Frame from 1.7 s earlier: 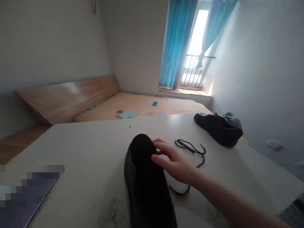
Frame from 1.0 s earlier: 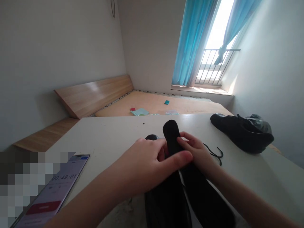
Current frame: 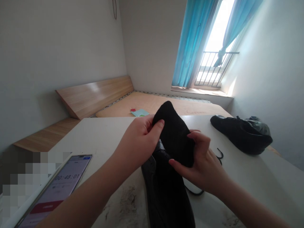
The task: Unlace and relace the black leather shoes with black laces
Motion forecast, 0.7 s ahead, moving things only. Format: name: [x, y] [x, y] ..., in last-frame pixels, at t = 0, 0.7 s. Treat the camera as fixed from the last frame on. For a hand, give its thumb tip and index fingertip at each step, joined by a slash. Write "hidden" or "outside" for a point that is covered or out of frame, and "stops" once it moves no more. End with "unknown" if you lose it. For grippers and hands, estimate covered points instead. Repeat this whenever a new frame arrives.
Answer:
black insole: [180, 141] [196, 152]
left hand: [165, 121]/[158, 137] [178, 136]/[171, 151]
right hand: [172, 157]/[183, 135] [190, 160]/[189, 156]

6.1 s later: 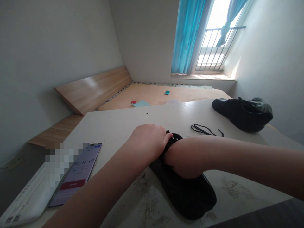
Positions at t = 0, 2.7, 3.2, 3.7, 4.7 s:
black leather shoe: [183, 185] [187, 187] [186, 184] [180, 190] [181, 177]
black shoelace: [205, 130] [205, 130] [205, 130] [205, 130] [177, 111]
left hand: [170, 135]/[161, 145] [166, 142]/[162, 148] [164, 142]/[162, 148] [162, 152]/[164, 151] [178, 172]/[169, 184]

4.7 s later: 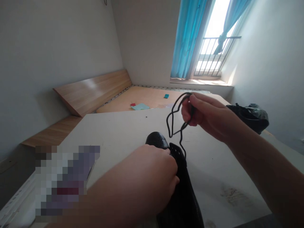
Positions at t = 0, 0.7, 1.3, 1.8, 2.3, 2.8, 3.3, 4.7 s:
black leather shoe: [180, 184] [171, 175] stops
black shoelace: [177, 117] [151, 109] [139, 112] [151, 105] [159, 100] [158, 127] [157, 127] [150, 129]
left hand: [177, 178]/[168, 191] [153, 109]/[149, 116] [81, 74]/[82, 78] unknown
right hand: [187, 95]/[184, 108] [149, 87]/[145, 99] [161, 96]/[171, 110] unknown

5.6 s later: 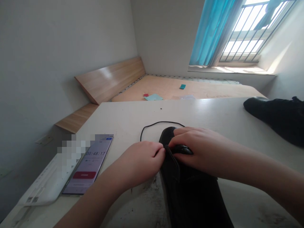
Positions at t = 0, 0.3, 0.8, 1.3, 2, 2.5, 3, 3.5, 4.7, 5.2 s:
black shoelace: [164, 122] [163, 122] [186, 144] [169, 135] [189, 143] [226, 161] [189, 145] [185, 148] [191, 150] [192, 145]
left hand: [165, 149]/[157, 163] [165, 150]/[154, 165] [154, 155]/[151, 162] [161, 140]/[162, 116] [128, 112]/[142, 105] [158, 143]/[163, 141] [156, 141]/[159, 144] [157, 133]/[157, 134] [153, 131]/[160, 127] [168, 136]/[177, 143]
right hand: [176, 155]/[174, 156] [171, 151]/[170, 156] [197, 104]/[209, 122] [177, 124]/[186, 137] [208, 106]/[208, 117] outside/[262, 106] [171, 123]/[174, 127] [168, 126]/[173, 132] [208, 142]/[223, 151] unknown

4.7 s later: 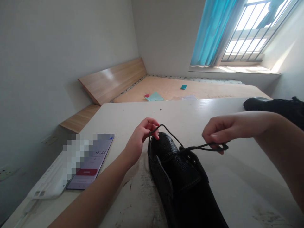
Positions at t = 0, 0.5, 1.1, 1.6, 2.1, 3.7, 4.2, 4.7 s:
black shoelace: [186, 149] [187, 145] [188, 140] [175, 138] [180, 134] [174, 149] [171, 152] [176, 153]
left hand: [151, 131]/[157, 128] [165, 136]/[174, 142] [163, 131]/[172, 131] [173, 144]/[175, 135] [173, 140]/[169, 145] [92, 99]/[91, 101] [129, 131]/[130, 142] [152, 157]/[150, 168]

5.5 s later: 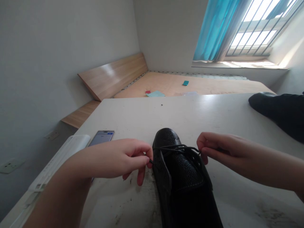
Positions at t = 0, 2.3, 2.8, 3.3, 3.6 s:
black leather shoe: [184, 179] [184, 179] [184, 179] [189, 185] [190, 185]
black shoelace: [176, 149] [175, 154] [179, 146] [218, 160] [199, 148]
right hand: [197, 149]/[204, 161] [176, 155]/[172, 158] [180, 126]/[179, 137] [276, 66]/[260, 110] [193, 136]/[208, 144]

